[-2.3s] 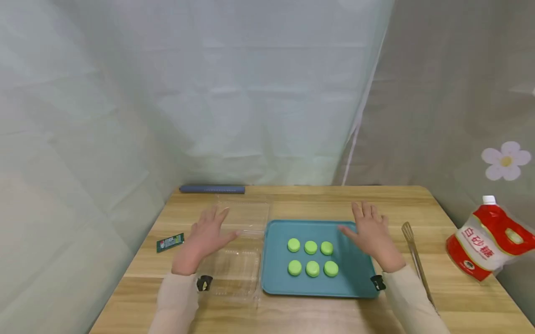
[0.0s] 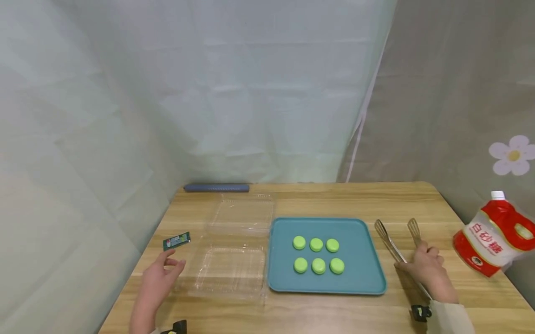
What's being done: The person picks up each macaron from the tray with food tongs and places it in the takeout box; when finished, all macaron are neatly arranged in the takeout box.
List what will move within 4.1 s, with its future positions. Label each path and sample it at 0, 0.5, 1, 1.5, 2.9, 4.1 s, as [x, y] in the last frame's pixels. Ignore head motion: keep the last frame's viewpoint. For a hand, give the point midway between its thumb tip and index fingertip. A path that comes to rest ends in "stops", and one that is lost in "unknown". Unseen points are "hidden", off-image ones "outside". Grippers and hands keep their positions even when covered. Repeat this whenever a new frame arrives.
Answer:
metal food tongs: [408, 256] [409, 256] [410, 252] [408, 245] [394, 245] [361, 249]
left hand: [170, 256] [177, 261] stops
right hand: [402, 256] [403, 257] [407, 254] [406, 250] [398, 262] [369, 263]

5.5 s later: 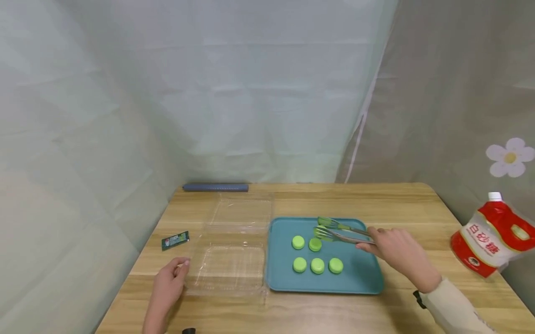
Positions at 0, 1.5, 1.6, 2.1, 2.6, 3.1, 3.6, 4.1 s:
metal food tongs: [349, 234] [293, 219] [287, 219] [263, 221] [249, 230] [241, 240] [239, 246] [238, 247]
green macaron: [321, 229] [264, 222] [258, 222] [237, 223] [224, 235] [218, 245] [218, 253] [218, 255]
right hand: [360, 248] [305, 229] [299, 228] [276, 231] [258, 240] [248, 247] [244, 254] [243, 256]

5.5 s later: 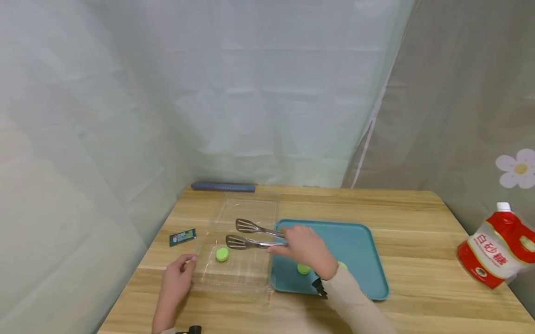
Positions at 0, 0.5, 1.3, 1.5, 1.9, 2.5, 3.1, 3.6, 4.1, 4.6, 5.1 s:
metal food tongs: [264, 238] [280, 237] [309, 238] [319, 238] [334, 239] [350, 249] [349, 250] [351, 249] [344, 243] [333, 234] [314, 230]
green macaron: [320, 247] [320, 247] [320, 247] [320, 247] [320, 247] [320, 247] [320, 247] [322, 245] [315, 238] [304, 229] [284, 228]
right hand: [268, 251] [284, 251] [314, 253] [322, 251] [335, 250] [354, 264] [354, 265] [356, 264] [353, 259] [342, 251] [322, 247]

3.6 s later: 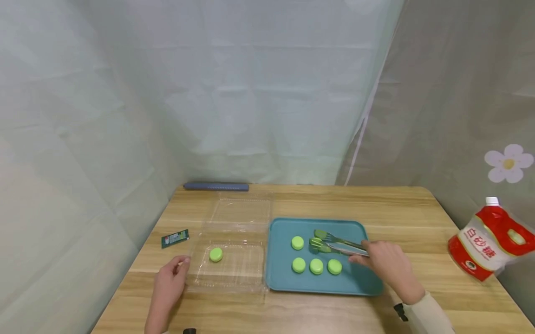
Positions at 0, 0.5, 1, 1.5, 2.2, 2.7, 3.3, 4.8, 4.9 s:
metal food tongs: [345, 247] [339, 241] [327, 232] [308, 229] [277, 233] [265, 238] [261, 243] stops
green macaron: [317, 243] [310, 237] [298, 228] [279, 226] [248, 234] [237, 242] [235, 248] [233, 253] [233, 253]
right hand: [350, 261] [347, 257] [337, 249] [317, 246] [284, 247] [272, 250] [267, 254] stops

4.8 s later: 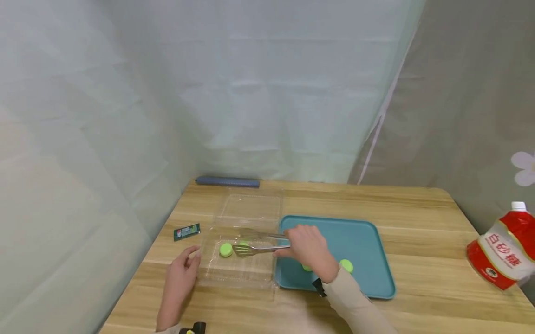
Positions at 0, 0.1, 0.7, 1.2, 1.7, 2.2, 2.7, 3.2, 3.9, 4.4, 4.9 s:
metal food tongs: [268, 242] [269, 240] [284, 227] [308, 222] [324, 231] [334, 241] [336, 243] [337, 243] [337, 243] [333, 236] [325, 229]
green macaron: [308, 242] [308, 242] [308, 242] [308, 242] [308, 242] [308, 242] [308, 242] [311, 241] [310, 239] [306, 231] [294, 222]
right hand: [274, 254] [274, 252] [286, 238] [312, 239] [328, 249] [339, 255] [341, 259] [341, 259] [342, 258] [341, 252] [335, 245]

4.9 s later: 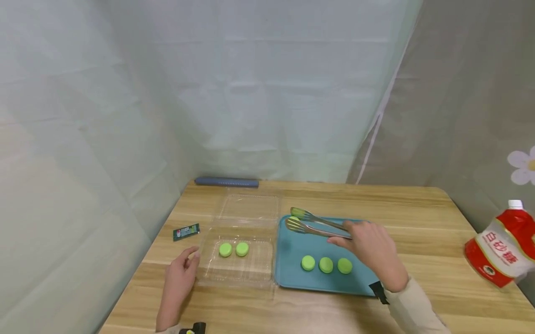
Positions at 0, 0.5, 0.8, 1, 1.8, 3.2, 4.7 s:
metal food tongs: [324, 228] [304, 226] [295, 229] [292, 232] [282, 237] [286, 236] [336, 264]
green macaron: [293, 222] [275, 223] [266, 229] [264, 233] [259, 244] [260, 249] [260, 249]
right hand: [333, 244] [315, 243] [305, 244] [300, 245] [285, 247] [292, 248] [344, 278]

